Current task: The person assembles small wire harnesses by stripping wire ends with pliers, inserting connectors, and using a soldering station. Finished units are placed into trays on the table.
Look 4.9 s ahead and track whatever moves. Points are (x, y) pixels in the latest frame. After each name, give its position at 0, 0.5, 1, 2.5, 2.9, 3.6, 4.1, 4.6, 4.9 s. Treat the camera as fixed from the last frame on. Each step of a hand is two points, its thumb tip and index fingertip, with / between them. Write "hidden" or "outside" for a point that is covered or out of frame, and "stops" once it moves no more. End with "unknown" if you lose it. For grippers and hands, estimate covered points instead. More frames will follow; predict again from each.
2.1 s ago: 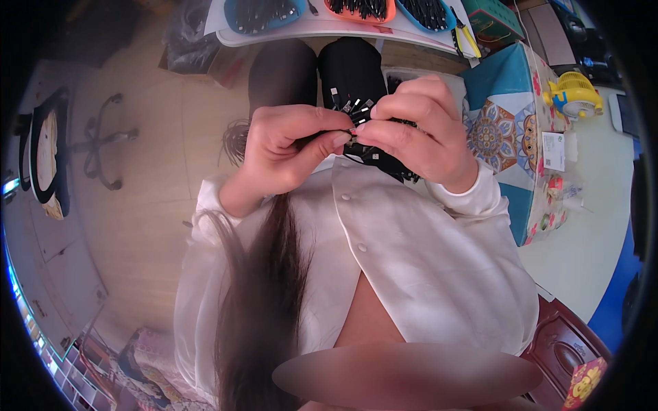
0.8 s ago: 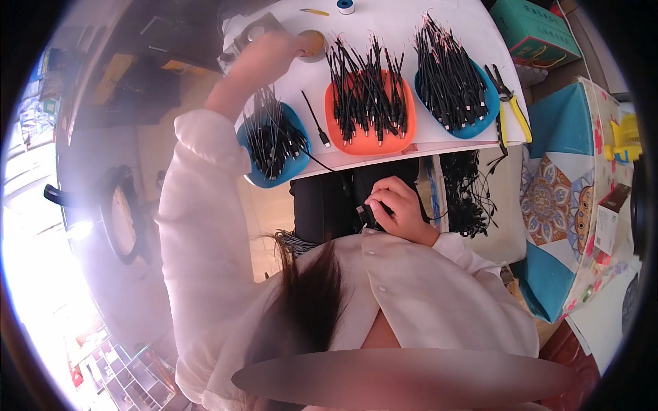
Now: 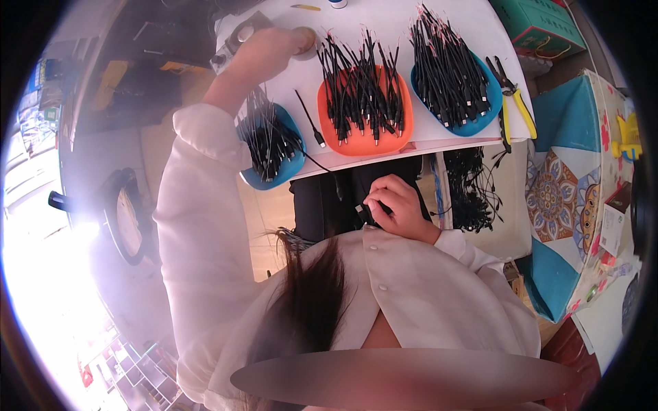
black multi-head cable harness: (298, 150) (246, 117) (250, 110) (172, 329) (450, 327) (483, 174) hidden hidden hidden
left hand: (293, 46)/(297, 42) (227, 42)/(228, 36) (231, 40)/(234, 36) (87, 311)/(87, 313) (456, 359)/(479, 347) (302, 231)/(307, 211) (278, 123)/(271, 120) (260, 113)/(255, 113) (232, 144)/(231, 129)
right hand: (372, 203)/(373, 201) (371, 201)/(372, 199) (369, 200)/(372, 198) (377, 213)/(376, 212) (432, 312)/(451, 288) (475, 171)/(478, 175) (425, 178)/(427, 177) (377, 101)/(390, 99) (367, 131)/(380, 128)

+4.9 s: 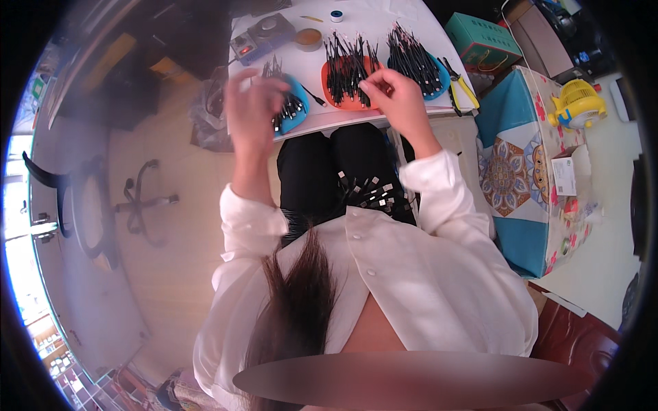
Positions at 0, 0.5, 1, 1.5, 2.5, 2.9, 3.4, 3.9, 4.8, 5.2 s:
bunch of black cables with red and white wire ends: (280, 95) (348, 123) (337, 116) (325, 132) (339, 197) (338, 198) (343, 203) (348, 208) (356, 215) (358, 217)
left hand: (260, 80)/(258, 74) (340, 105)/(352, 107) (340, 115)/(350, 115) (324, 130)/(339, 130) (336, 190)/(337, 191) (330, 191)/(341, 198) (341, 195)/(347, 209) (342, 203)/(348, 214) (350, 214)/(358, 223) (352, 216)/(359, 229)
right hand: (361, 88)/(369, 89) (354, 146)/(364, 141) (403, 55)/(410, 57) (412, 37)/(418, 37) (354, 196)/(356, 187) (357, 194)/(358, 188) (356, 197)/(352, 184) (363, 197)/(357, 190) (365, 205)/(361, 197) (368, 212)/(360, 200)

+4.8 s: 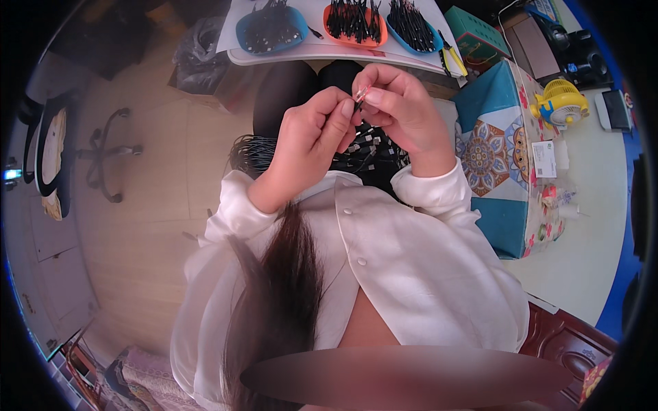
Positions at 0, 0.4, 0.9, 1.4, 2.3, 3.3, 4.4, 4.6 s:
bunch of black cables with red and white wire ends: (354, 108) (356, 108) (349, 110) (343, 112) (226, 200) (208, 152) (317, 121) (311, 125)
left hand: (349, 102)/(352, 122) (350, 105)/(353, 127) (351, 116)/(360, 114) (340, 114)/(356, 119) (201, 168)/(213, 164) (168, 130)/(180, 122) (314, 122)/(323, 122) (304, 124)/(318, 136)
right hand: (366, 94)/(361, 90) (369, 99)/(361, 90) (369, 92)/(363, 95) (352, 92)/(337, 94) (286, 139)/(290, 136) (271, 158)/(274, 152) (334, 117)/(331, 105) (336, 118)/(322, 118)

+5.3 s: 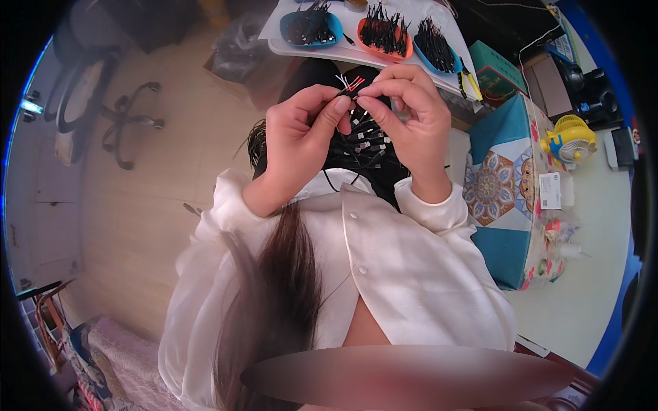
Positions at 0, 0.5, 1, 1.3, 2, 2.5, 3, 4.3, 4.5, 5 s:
yellow-handled wire stripping pliers: (467, 78) (467, 78) (467, 78) (467, 81) (423, 112) (374, 130) (374, 129) (379, 129) (398, 110) (414, 83)
bunch of black cables with red and white wire ends: (347, 99) (347, 101) (342, 89) (334, 87) (322, 84) (326, 109) (331, 112) (334, 113) (331, 108) (351, 102)
left hand: (345, 99)/(351, 104) (350, 103)/(354, 108) (349, 91)/(354, 92) (353, 85)/(353, 84) (347, 79)/(349, 79) (356, 99)/(351, 90) (357, 105)/(353, 97) (362, 105)/(358, 99) (356, 101)/(354, 94) (363, 104)/(361, 107)
right hand: (363, 104)/(370, 90) (376, 102)/(382, 92) (437, 75)/(435, 71) (453, 82)/(476, 79) (418, 140)/(400, 107) (379, 176)/(352, 129) (374, 172)/(356, 136) (377, 158)/(364, 137) (385, 126)/(373, 113) (381, 98)/(386, 83)

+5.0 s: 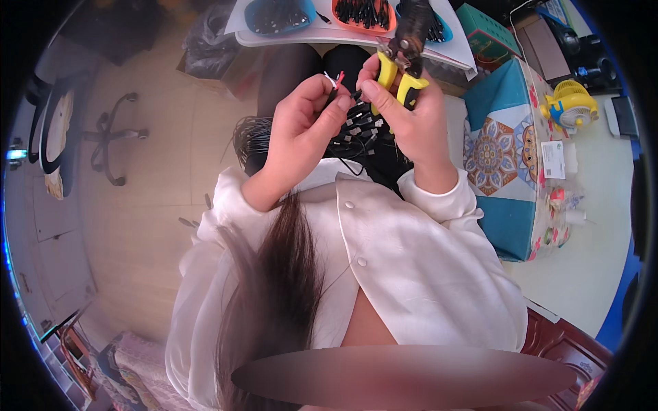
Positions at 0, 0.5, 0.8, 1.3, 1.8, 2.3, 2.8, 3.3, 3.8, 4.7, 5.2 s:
yellow-handled wire stripping pliers: (402, 66) (369, 117) (367, 117) (367, 120) (366, 122) (369, 124) (369, 124) (368, 125) (408, 94) (405, 74) (371, 130)
bunch of black cables with red and white wire ends: (332, 97) (314, 93) (314, 97) (316, 100) (316, 102) (316, 101) (314, 97) (310, 94) (304, 98) (320, 118) (296, 112)
left hand: (346, 98)/(344, 101) (338, 88)/(338, 94) (339, 88)/(337, 94) (341, 90)/(337, 95) (341, 93)/(335, 98) (342, 94)/(338, 98) (338, 93)/(341, 101) (336, 90)/(340, 104) (334, 92)/(340, 107) (344, 104)/(340, 105) (328, 100)/(334, 100)
right hand: (365, 88)/(370, 69) (376, 164)/(344, 132) (373, 164)/(343, 133) (372, 163)/(349, 128) (373, 155)/(359, 129) (371, 151)/(364, 132) (370, 153)/(363, 133) (370, 151)/(365, 135) (419, 122)/(376, 96) (361, 93)/(371, 78) (369, 168)/(351, 144)

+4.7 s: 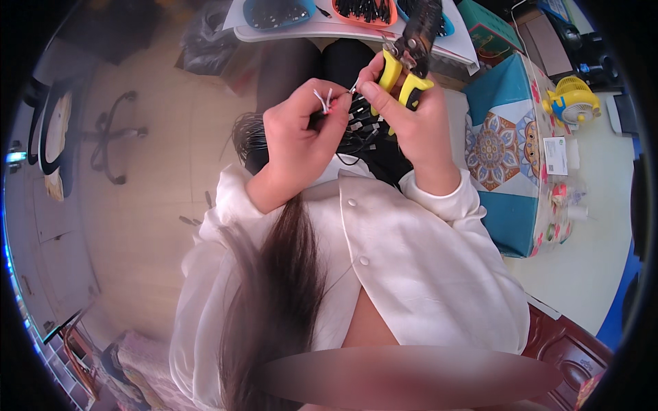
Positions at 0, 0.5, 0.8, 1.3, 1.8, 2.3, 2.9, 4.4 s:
yellow-handled wire stripping pliers: (408, 68) (374, 125) (374, 128) (377, 127) (377, 127) (377, 127) (375, 125) (368, 134)
bunch of black cables with red and white wire ends: (321, 113) (296, 107) (300, 108) (300, 106) (300, 106) (301, 105) (302, 100) (315, 124)
left hand: (345, 98)/(341, 100) (329, 95)/(335, 94) (335, 94)/(339, 96) (335, 93)/(339, 95) (334, 93)/(339, 95) (335, 92)/(341, 96) (332, 90)/(343, 102) (340, 95)/(332, 92)
right hand: (362, 87)/(373, 71) (371, 163)/(352, 139) (370, 165)/(356, 144) (379, 164)/(365, 146) (376, 156)/(371, 137) (375, 154)/(371, 140) (377, 158)/(369, 139) (370, 179)/(350, 151)

